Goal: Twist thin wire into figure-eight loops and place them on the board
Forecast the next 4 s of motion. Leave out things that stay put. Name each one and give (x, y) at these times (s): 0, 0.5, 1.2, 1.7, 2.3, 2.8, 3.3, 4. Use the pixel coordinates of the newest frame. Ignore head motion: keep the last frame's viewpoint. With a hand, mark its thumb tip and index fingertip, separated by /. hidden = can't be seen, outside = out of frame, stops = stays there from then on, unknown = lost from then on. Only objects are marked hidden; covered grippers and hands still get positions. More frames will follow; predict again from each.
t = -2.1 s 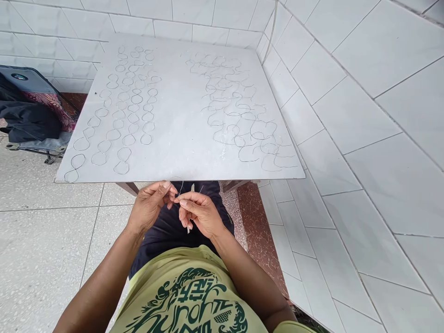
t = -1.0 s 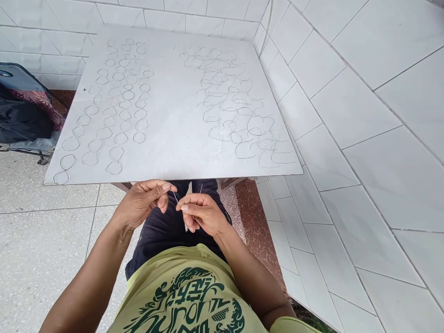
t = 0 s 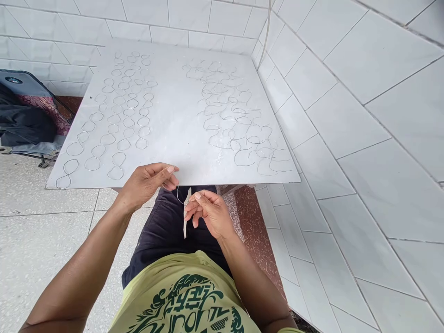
thin wire piece: (179, 198) (186, 183) (179, 194) (175, 196) (186, 174) (183, 175) (185, 169) (194, 178)
left hand: (176, 169)/(179, 172) (179, 182)/(179, 186) (174, 172)/(174, 174) (169, 173)/(169, 173) (178, 178)/(178, 181) (184, 173)/(184, 178) (183, 163)/(182, 171) (190, 182)/(194, 185)
right hand: (196, 193)/(190, 201) (202, 188)/(194, 193) (197, 192)/(190, 199) (196, 192)/(191, 199) (206, 181)/(198, 187) (202, 177)/(191, 183) (210, 171)/(198, 176) (201, 162)/(196, 170)

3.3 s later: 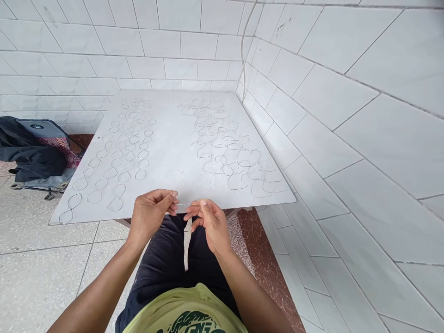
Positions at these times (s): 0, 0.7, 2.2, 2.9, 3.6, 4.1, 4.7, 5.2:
thin wire piece: (180, 198) (189, 207) (184, 116) hidden hidden hidden hidden hidden
thin wire piece: hidden hidden hidden hidden (148, 130) (146, 132) (139, 121) (152, 156)
left hand: (178, 193)/(178, 200) (186, 211)/(190, 213) (190, 117)/(184, 111) (152, 122)/(148, 121) (150, 129)/(145, 124) (147, 135)/(143, 128) (139, 120)/(136, 123) (153, 156)/(148, 160)
right hand: (203, 200)/(193, 205) (194, 191)/(191, 198) (202, 192)/(195, 195) (203, 194)/(198, 202) (202, 194)/(198, 202) (202, 193)/(197, 202) (202, 192)/(197, 201) (196, 189)/(192, 195)

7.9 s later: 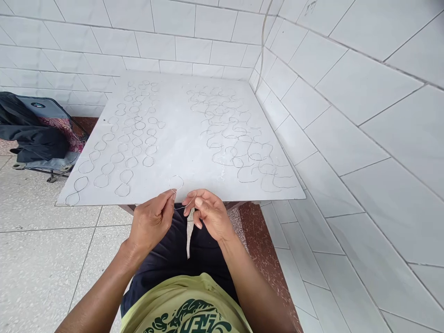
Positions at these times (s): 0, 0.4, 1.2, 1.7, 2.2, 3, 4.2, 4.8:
thin wire piece: (179, 196) (182, 208) (184, 204) (185, 203) (189, 209) (190, 215) (191, 219) (189, 220)
left hand: (172, 199)/(176, 193) (179, 200)/(183, 202) (180, 213)/(182, 216) (186, 211)/(185, 217) (186, 212)/(187, 212) (189, 209)/(185, 221) (179, 207)/(182, 212) (179, 205)/(184, 207)
right hand: (198, 199)/(191, 197) (195, 204)/(188, 204) (200, 204)/(191, 207) (194, 219)/(189, 215) (199, 223)/(188, 220) (200, 219)/(190, 224) (213, 220)/(206, 234) (211, 222)/(204, 234)

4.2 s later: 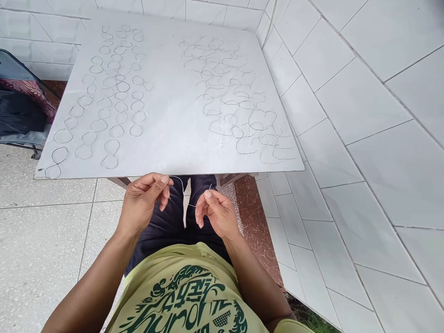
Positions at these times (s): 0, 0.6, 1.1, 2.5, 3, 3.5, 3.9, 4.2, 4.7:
thin wire piece: (183, 191) (182, 193) (181, 198) (181, 184) (188, 178) (187, 160) (180, 102) (183, 87) (186, 81)
left hand: (170, 179)/(173, 185) (170, 177)/(176, 180) (166, 181)/(169, 183) (183, 185)/(187, 186) (187, 186)/(191, 187) (187, 168)/(186, 172) (176, 101)/(177, 102) (184, 83)/(182, 81) (188, 75)/(183, 78)
right hand: (207, 192)/(200, 206) (204, 194)/(197, 206) (206, 192)/(200, 205) (194, 195)/(189, 205) (206, 186)/(199, 193) (204, 177)/(193, 184) (215, 166)/(207, 169) (206, 165)/(201, 165) (205, 167)/(200, 164)

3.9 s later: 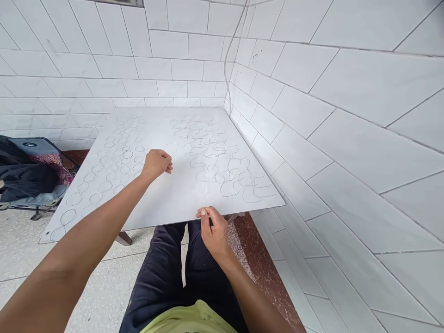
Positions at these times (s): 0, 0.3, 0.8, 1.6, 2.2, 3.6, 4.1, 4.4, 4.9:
thin wire piece: (174, 163) (176, 150) (179, 146) hidden hidden hidden hidden hidden hidden
thin wire piece: hidden hidden hidden (150, 152) (154, 148) (176, 214) (179, 223) (176, 224) (171, 228)
left hand: (171, 162)/(171, 163) (177, 148)/(176, 147) (180, 142)/(177, 144) (150, 157)/(150, 152) (152, 149)/(152, 148) (177, 216)/(179, 220) (178, 231)/(179, 227) (175, 229)/(176, 228) (172, 227)/(173, 227)
right hand: (204, 213)/(198, 216) (198, 212)/(194, 212) (197, 213)/(192, 211) (196, 216)/(192, 212) (196, 215)/(191, 213) (182, 219)/(179, 219) (191, 212)/(187, 217) (189, 213)/(185, 220) (176, 240)/(176, 239)

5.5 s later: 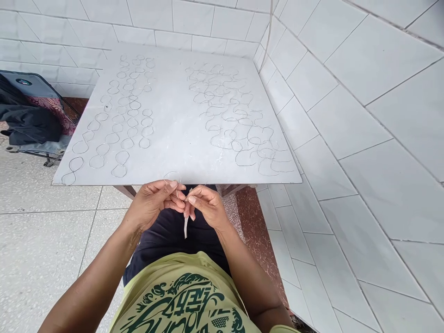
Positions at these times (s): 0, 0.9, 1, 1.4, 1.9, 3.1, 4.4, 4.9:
left hand: (180, 184)/(185, 188) (177, 186)/(175, 173) (175, 185)/(175, 172) (177, 180)/(175, 180) (175, 181)/(177, 184) (183, 193)/(188, 182) (176, 190)/(177, 180) (166, 178)/(172, 178)
right hand: (190, 198)/(188, 201) (191, 196)/(191, 202) (193, 196)/(192, 203) (191, 194)/(192, 202) (178, 201)/(176, 198) (183, 210)/(186, 212) (184, 203)/(189, 207) (182, 201)/(186, 203)

